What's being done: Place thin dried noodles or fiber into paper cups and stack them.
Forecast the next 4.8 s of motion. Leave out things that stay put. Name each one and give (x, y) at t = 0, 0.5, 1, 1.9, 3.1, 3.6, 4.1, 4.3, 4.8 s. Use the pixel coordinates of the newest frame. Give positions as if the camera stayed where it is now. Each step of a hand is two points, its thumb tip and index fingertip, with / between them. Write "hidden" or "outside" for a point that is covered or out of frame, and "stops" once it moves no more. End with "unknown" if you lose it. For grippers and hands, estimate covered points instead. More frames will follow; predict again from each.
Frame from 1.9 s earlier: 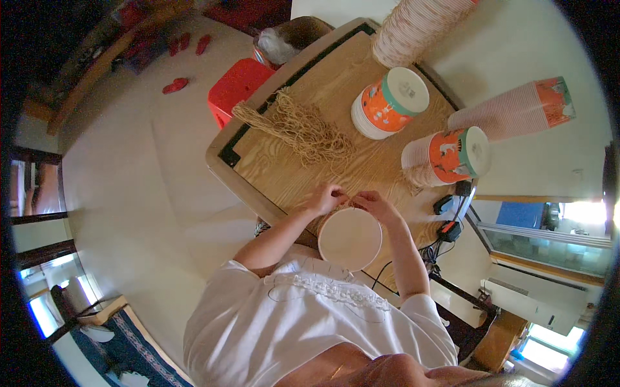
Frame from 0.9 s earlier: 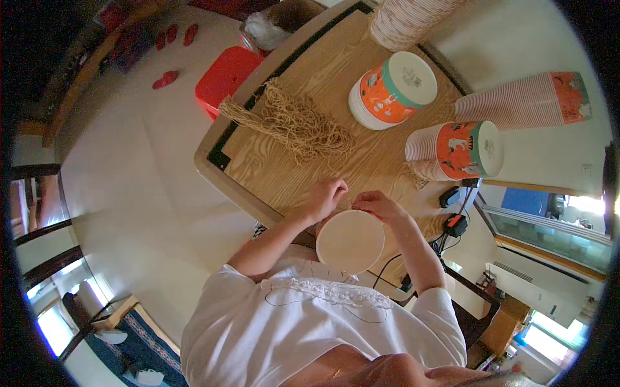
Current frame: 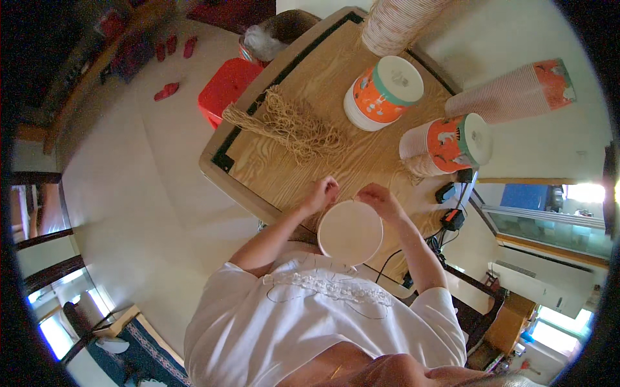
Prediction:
orange printed paper cup: (350, 232) (340, 215) (342, 224) (498, 140) (461, 141) (461, 141) (465, 111) stops
short stack of paper cups with twine handles: (434, 148) (434, 148) (434, 148) (434, 148) (438, 146) (438, 146) (442, 119) stops
left hand: (337, 192)/(336, 189) (331, 195)/(326, 173) (316, 217)/(325, 197) (312, 205)/(317, 191) (307, 206)/(309, 199) (310, 201)/(315, 194) (323, 190)/(326, 184) (333, 172)/(334, 170) (358, 119)/(358, 122)
right hand: (362, 196)/(360, 195) (359, 225)/(361, 216) (383, 197)/(382, 193) (514, 175)/(520, 164) (472, 163)/(477, 151) (465, 169)/(475, 154) (472, 136)/(481, 121) (466, 133)/(481, 121) (395, 105)/(397, 98)

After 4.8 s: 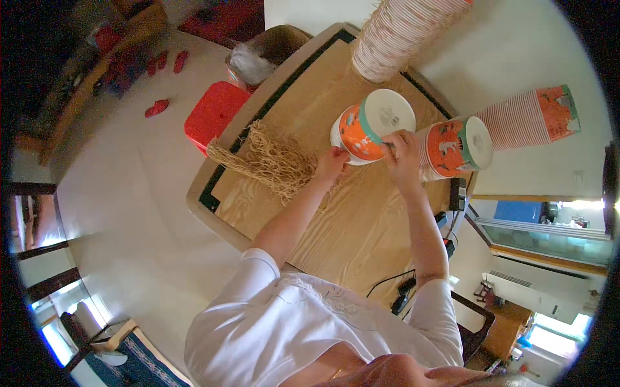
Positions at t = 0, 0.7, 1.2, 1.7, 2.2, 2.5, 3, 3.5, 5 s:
orange printed paper cup: (377, 124) (437, 176) (327, 260) (331, 262) (331, 262) (321, 260) stops
tan twine strand: hidden hidden hidden hidden (291, 187) (273, 215) (297, 240) (293, 235) (288, 224)
left hand: (347, 154)/(347, 156) (339, 169)/(340, 161) (301, 247)/(297, 240) (307, 209)/(308, 194) (313, 153)/(315, 149) (273, 134)/(282, 114) (317, 270)/(319, 267) (326, 263)/(327, 258) (342, 256)/(339, 252)
right hand: (385, 147)/(387, 139) (467, 201)/(471, 194) (346, 214)/(347, 210) (339, 194)/(336, 190) (351, 226)/(357, 213) (349, 243)/(348, 235) (327, 279)/(327, 258) (332, 271)/(332, 268) (356, 253)/(355, 249)

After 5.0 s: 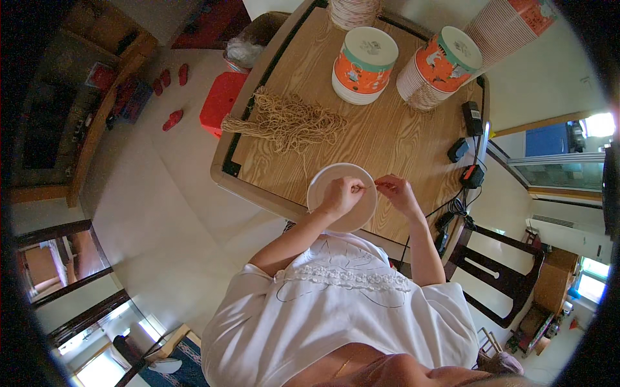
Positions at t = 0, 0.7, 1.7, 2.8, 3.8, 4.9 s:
orange printed paper cup: (342, 197) (342, 197) (364, 207) (360, 206) (358, 207) (352, 204)
left hand: (364, 191)/(361, 188) (364, 188)/(364, 183) (362, 171)/(360, 172) (347, 175)/(345, 175) (343, 179)/(346, 174) (335, 169)/(341, 171)
right hand: (379, 188)/(377, 184) (378, 187)/(378, 185) (363, 151)/(365, 156) (350, 164)/(355, 167) (347, 164)/(349, 162) (346, 175)/(342, 168)

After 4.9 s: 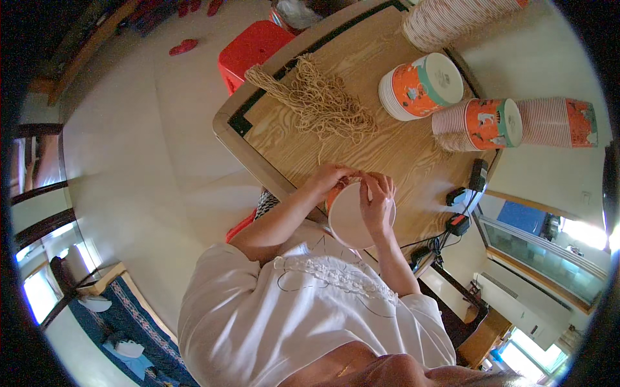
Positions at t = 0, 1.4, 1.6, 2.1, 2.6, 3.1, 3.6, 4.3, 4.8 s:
tan twine strand: (320, 160) (320, 154) (349, 171) (350, 177) (351, 180) stops
right hand: (366, 184)/(365, 175) (358, 176)/(357, 165) (359, 180)/(357, 168) (357, 180)/(358, 173) (360, 181)/(361, 178) stops

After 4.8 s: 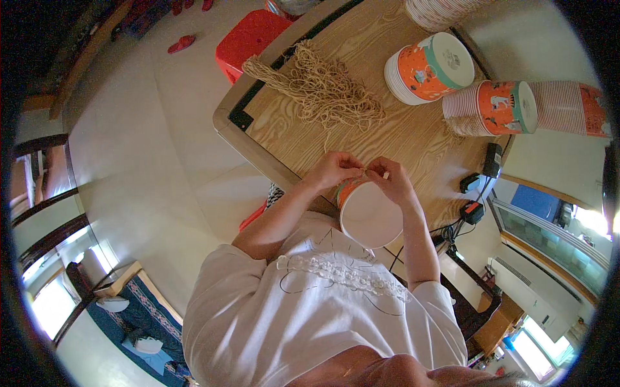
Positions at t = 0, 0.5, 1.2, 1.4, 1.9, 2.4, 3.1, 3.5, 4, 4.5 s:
orange printed paper cup: (371, 213) (371, 214) (373, 213) (373, 213) (375, 212) (376, 211) (375, 216) (375, 216) (376, 216) (393, 169)
tan twine strand: (363, 171) (364, 171) (364, 171) (364, 170) (373, 166) (371, 165) (363, 173) (326, 156) (327, 153) (346, 146)
left hand: (360, 174)/(360, 170) (360, 172)/(360, 169) (360, 166)/(360, 167) (360, 165)/(360, 165) (366, 162)/(365, 160) (375, 159)/(372, 157) (363, 165)/(360, 164) (364, 176)/(360, 174) (370, 164)/(368, 161) (319, 151)/(328, 153)
right hand: (370, 173)/(370, 171) (367, 174)/(372, 171) (370, 172)/(372, 170) (371, 171)/(374, 170) (380, 158)/(377, 161) (380, 164)/(381, 169) (384, 178)/(385, 180) (387, 192)/(389, 184) (388, 192)/(388, 181) (418, 184)/(421, 180)

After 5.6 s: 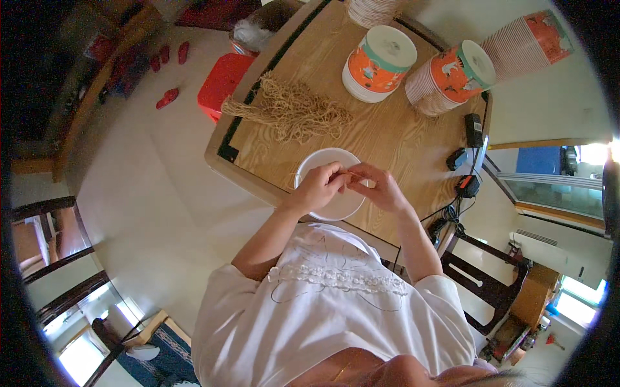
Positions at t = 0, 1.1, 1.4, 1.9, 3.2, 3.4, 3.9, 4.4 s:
tan twine strand: (298, 175) (349, 181) (352, 170) (358, 171) (312, 185) stops
left hand: (346, 178)/(344, 182) (344, 181)/(341, 177) (361, 175)/(361, 165) (358, 172)/(354, 170) (353, 167)/(350, 165) stops
right hand: (354, 185)/(351, 171) (367, 185)/(366, 182) (365, 175)/(364, 171) (367, 171)/(366, 167) (367, 164)/(364, 162) stops

